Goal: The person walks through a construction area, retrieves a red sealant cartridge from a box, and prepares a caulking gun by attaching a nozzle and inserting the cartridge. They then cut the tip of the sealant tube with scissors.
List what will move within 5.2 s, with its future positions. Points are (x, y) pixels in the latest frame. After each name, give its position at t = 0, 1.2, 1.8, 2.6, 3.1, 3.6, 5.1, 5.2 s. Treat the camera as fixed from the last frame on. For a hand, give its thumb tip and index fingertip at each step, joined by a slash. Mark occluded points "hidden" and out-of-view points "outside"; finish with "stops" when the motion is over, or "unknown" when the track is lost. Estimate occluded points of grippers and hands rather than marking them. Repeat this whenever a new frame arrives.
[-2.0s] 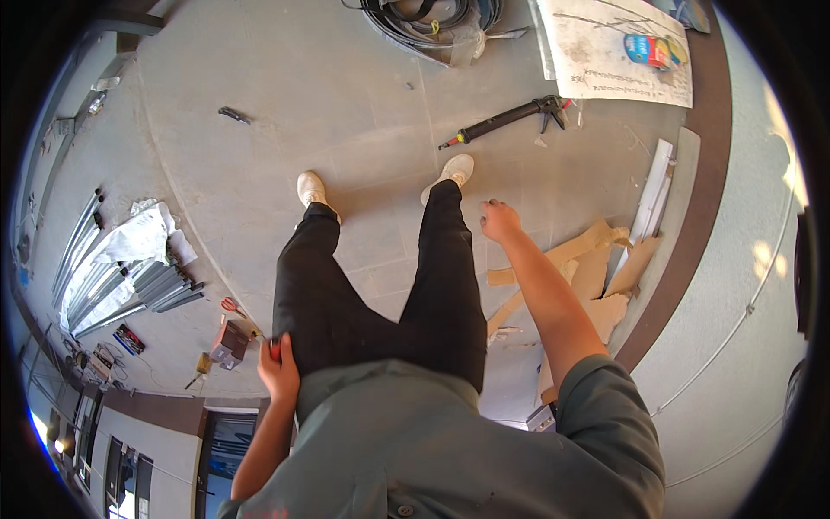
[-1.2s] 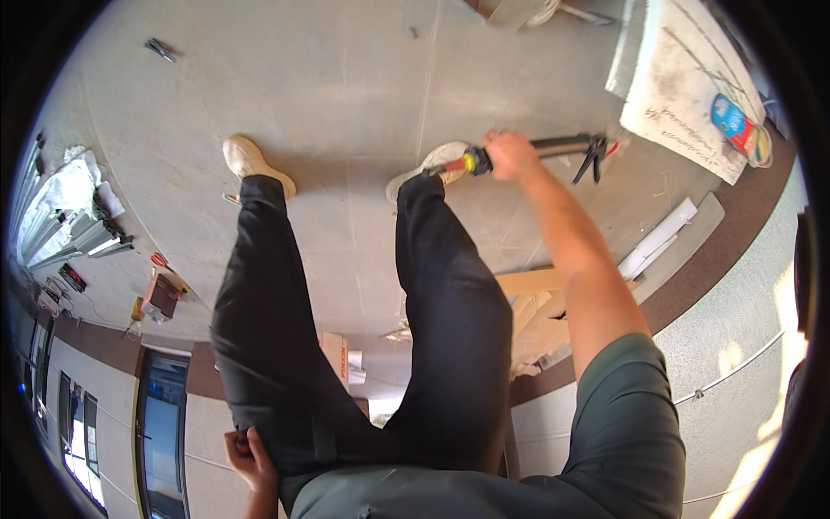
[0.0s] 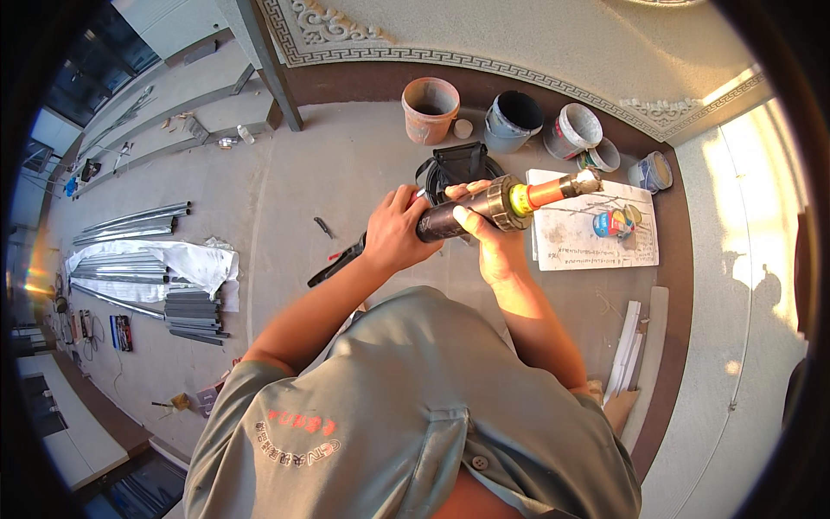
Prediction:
black caulking gun: (405, 234) (393, 274) (390, 274) (393, 287) (390, 263) (390, 267) (386, 289) (386, 284)
sealant-crusted red nozzle: (558, 191) (506, 201) (515, 204) (563, 193) hidden hidden hidden hidden
left hand: (441, 235)/(429, 207) (394, 289)/(391, 261) (393, 286)/(389, 256) (375, 323)/(392, 304) (385, 283)/(387, 256) (381, 300)/(384, 275) (370, 326)/(378, 301) (373, 317)/(378, 292)
right hand: (460, 215)/(474, 185) (509, 187)/(492, 199) (518, 168)/(511, 216) (586, 180)/(566, 219) (533, 143)/(528, 188) (534, 123)/(534, 166) (570, 186)/(555, 220) (559, 170)/(546, 206)

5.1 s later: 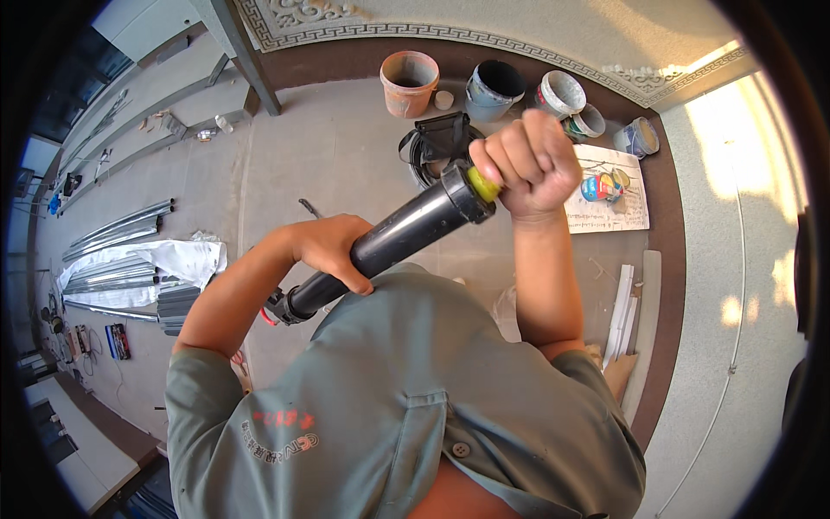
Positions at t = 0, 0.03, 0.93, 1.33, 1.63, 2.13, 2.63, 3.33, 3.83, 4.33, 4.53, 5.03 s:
black caulking gun: (377, 250) (376, 247) (373, 233) (373, 242) (371, 239) (383, 240) (385, 230) (390, 227) (379, 243) (376, 243) (369, 249) (367, 253)
sealant-crusted red nozzle: hidden hidden (510, 136) (503, 152) (504, 140) (505, 156) (496, 154) (498, 157) (486, 147) (471, 168) (478, 162) (479, 166)
left hand: (364, 294)/(370, 268) (366, 286)/(369, 260) (365, 269)/(369, 244) (363, 275)/(371, 248) (360, 276)/(364, 252) (378, 268)/(379, 242) (380, 251)/(377, 224) (386, 252)/(381, 227) (375, 275)/(370, 252) (369, 274)/(366, 245) (360, 284)/(362, 258) (356, 288)/(370, 258)
right hand: (562, 128)/(548, 166) (548, 115)/(538, 153) (523, 103)/(516, 139) (513, 116)/(506, 160) (510, 109)/(508, 149) (521, 134)/(512, 163) (506, 106)/(503, 142) (510, 115)/(502, 147) (498, 112)/(483, 138) (464, 149)/(466, 165) (480, 145)/(472, 155) (498, 141)/(472, 158)

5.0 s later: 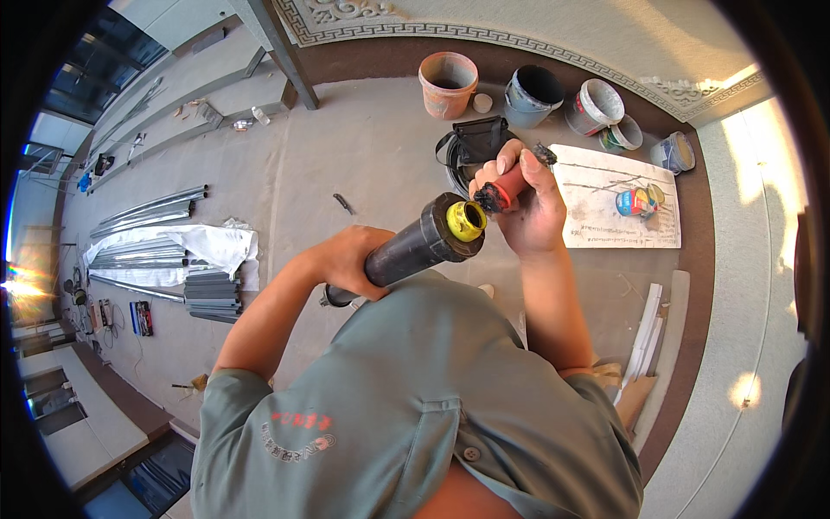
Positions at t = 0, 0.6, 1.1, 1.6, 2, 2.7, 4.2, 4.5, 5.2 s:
black caulking gun: (396, 258) (384, 277) (355, 274) (284, 261) (250, 268) (234, 342) (191, 405) (199, 412) (229, 440)
sealant-crusted red nozzle: (512, 182) (490, 216) (397, 207) (285, 183) (232, 150) (171, 222) (202, 334) (202, 336) (232, 444)
left hand: (383, 293)/(398, 264) (375, 286)/(382, 260) (346, 280)/(349, 252) (280, 265)/(275, 244) (252, 272)/(240, 258) (245, 332)/(233, 333) (191, 390)/(187, 403) (198, 398)/(196, 408) (224, 432)/(230, 441)
right hand: (532, 157)/(505, 173) (516, 180)/(482, 204) (416, 166)/(389, 196) (294, 149)/(279, 173) (241, 131)/(225, 148) (167, 204)/(168, 227) (201, 342)/(207, 332) (202, 341)/(208, 335) (226, 439)/(230, 431)

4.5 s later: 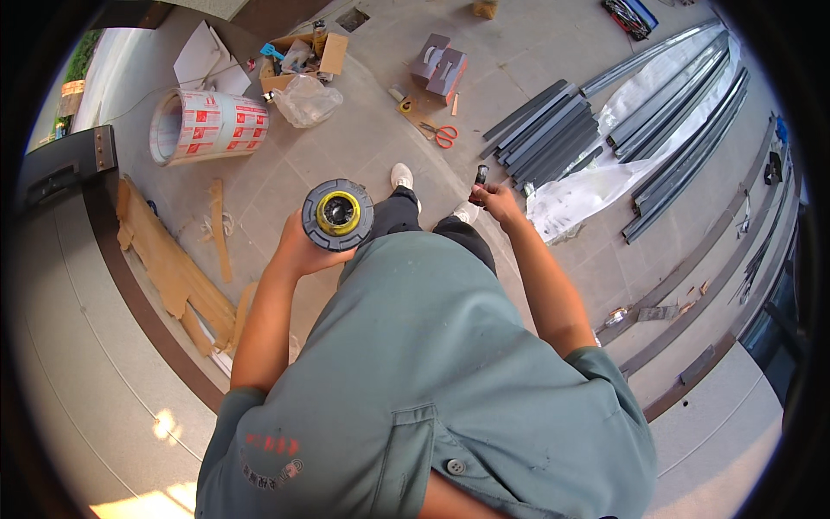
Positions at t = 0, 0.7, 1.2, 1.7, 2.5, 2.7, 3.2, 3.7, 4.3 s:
black caulking gun: (336, 217) (279, 220) (289, 196) (347, 198) (343, 163) (338, 167) (325, 165) (330, 157) (332, 157)
sealant-crusted red nozzle: (480, 187) (324, 75) hidden hidden hidden hidden hidden hidden hidden
clean red nozzle with metal tip: hidden hidden (268, 170) (339, 138) (452, 124) (362, 106) (225, 146) (280, 80) (294, 65)
left hand: (353, 250)/(348, 214) (291, 233)/(278, 215) (292, 200)/(280, 181) (356, 190)/(348, 166) (346, 183)/(338, 149) (343, 188)/(334, 153) (335, 184)/(327, 148) (327, 183)/(335, 137) (324, 183)/(333, 145)
right hand: (473, 187)/(473, 193) (332, 79)/(345, 82) (305, 158)/(308, 153) (342, 142)/(354, 139) (566, 190)/(470, 12) (399, 148)/(387, 4) (225, 183)/(231, 99) (269, 97)/(292, 46) (290, 100)/(296, 42)

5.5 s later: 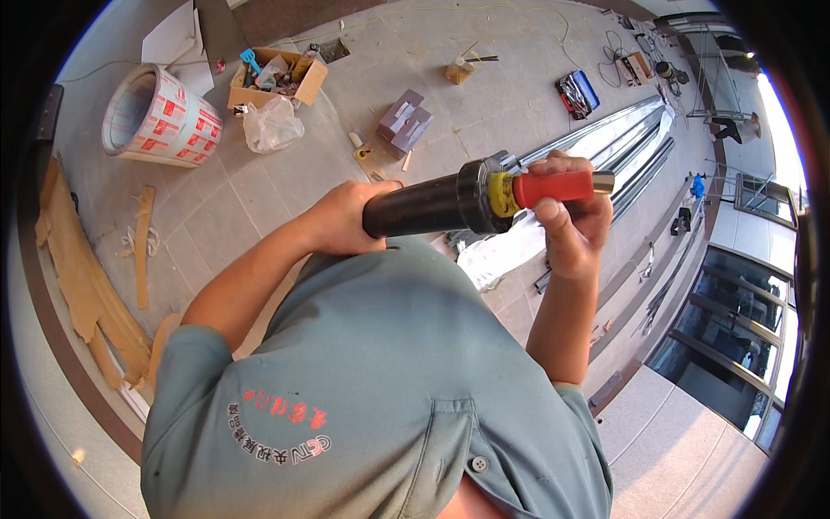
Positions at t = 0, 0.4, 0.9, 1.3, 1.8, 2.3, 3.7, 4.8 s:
black caulking gun: (393, 214) (396, 205) (385, 210) (342, 208) (365, 185) (362, 201) (383, 207) (378, 198)
clean red nozzle with metal tip: (559, 187) (556, 161) (549, 186) (485, 172) (512, 152) (503, 172) (527, 167) (507, 144)
left hand: (380, 239)/(403, 202) (384, 233)/(398, 199) (369, 237)/(390, 204) (340, 241)/(350, 219) (348, 220)/(353, 196) (345, 235)/(355, 211) (368, 239)/(384, 214) (363, 221)/(365, 199)
right hand: (535, 201)/(546, 176) (530, 170)/(534, 159) (527, 199)/(532, 169) (478, 189)/(475, 173) (489, 158)/(485, 156) (487, 177)/(480, 165) (521, 158)/(507, 159) (505, 141)/(486, 140)

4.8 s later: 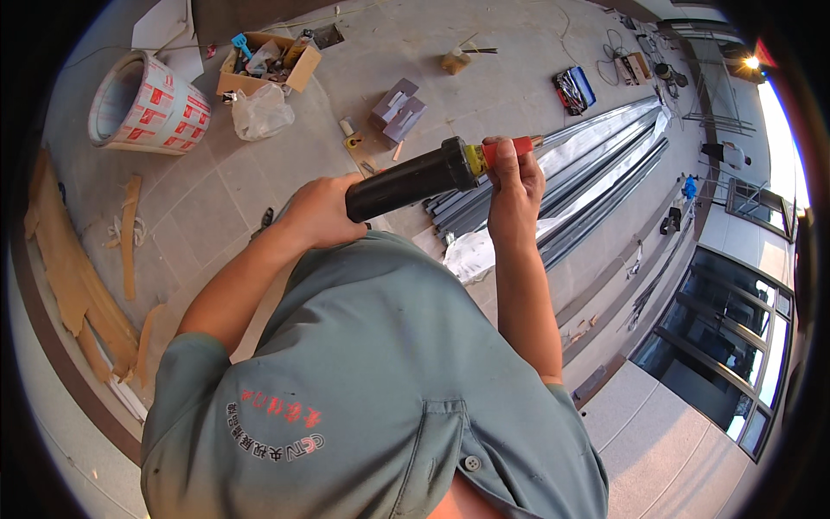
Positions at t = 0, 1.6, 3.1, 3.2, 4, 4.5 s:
black caulking gun: (371, 197) (145, 215) (293, 173) (293, 174) (298, 188) (314, 194)
clean red nozzle with metal tip: (510, 149) hidden (195, 136) (195, 134) (320, 168) (339, 173)
orange-handled scissors: (379, 173) (379, 173) (379, 173) (379, 173) (378, 174) (386, 195)
left hand: (355, 221)/(358, 198) (164, 195)/(150, 193) (264, 138)/(260, 154) (262, 137)/(259, 154) (303, 195)/(293, 188) (321, 203)/(311, 196)
right hand: (508, 147)/(488, 143) (408, 203)/(397, 204) (434, 165)/(436, 154) (431, 168)/(433, 157) (383, 190)/(384, 188) (388, 202)/(391, 202)

